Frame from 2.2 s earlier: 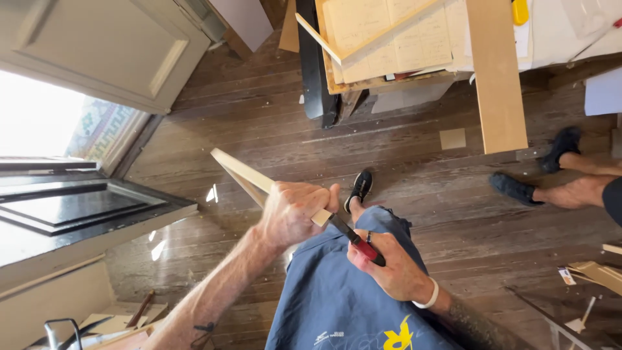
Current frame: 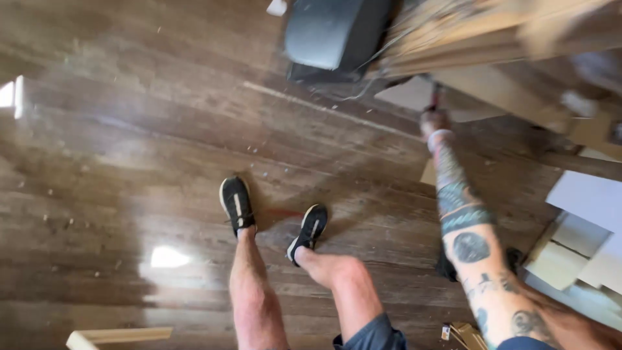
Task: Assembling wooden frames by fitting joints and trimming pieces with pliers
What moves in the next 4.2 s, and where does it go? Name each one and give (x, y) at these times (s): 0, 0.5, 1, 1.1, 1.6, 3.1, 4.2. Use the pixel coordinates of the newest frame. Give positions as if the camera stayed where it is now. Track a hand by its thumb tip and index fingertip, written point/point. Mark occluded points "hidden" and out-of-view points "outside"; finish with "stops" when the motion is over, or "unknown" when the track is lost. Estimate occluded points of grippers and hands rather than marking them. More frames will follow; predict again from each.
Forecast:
red and black pliers: (435, 97) (435, 94) (386, 245) outside hidden outside hidden
right hand: (426, 112)/(432, 121) (426, 111)/(454, 108) (378, 254)/(386, 254) outside unknown

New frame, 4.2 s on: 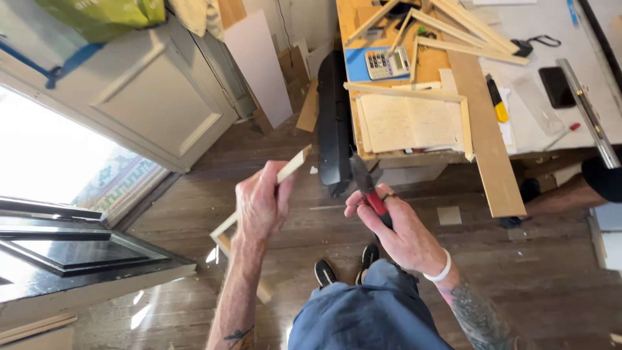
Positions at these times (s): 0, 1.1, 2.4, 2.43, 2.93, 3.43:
red and black pliers: (371, 194) (386, 232) (405, 337) (405, 336) (395, 332) (394, 340)
L-shaped wooden frame piece: (233, 220) (245, 211) (299, 214) (300, 213) (286, 227) (290, 222)
left hand: (291, 174)/(292, 170) (326, 202)/(308, 204) (385, 286)/(351, 297) (385, 287)/(351, 298) (356, 293)/(347, 302) (363, 295)/(345, 303)
right hand: (357, 207)/(347, 205) (383, 243)/(379, 269) (415, 349)/(416, 330) outside/(415, 332) (402, 343)/(408, 336) (390, 349)/outside

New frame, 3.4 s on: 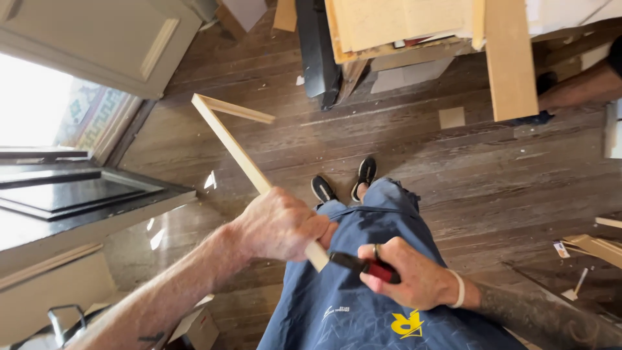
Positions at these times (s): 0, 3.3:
red and black pliers: (365, 266) outside
L-shaped wooden frame piece: (238, 154) outside
left hand: (329, 227)/(309, 236) outside
right hand: (360, 275)/(380, 279) outside

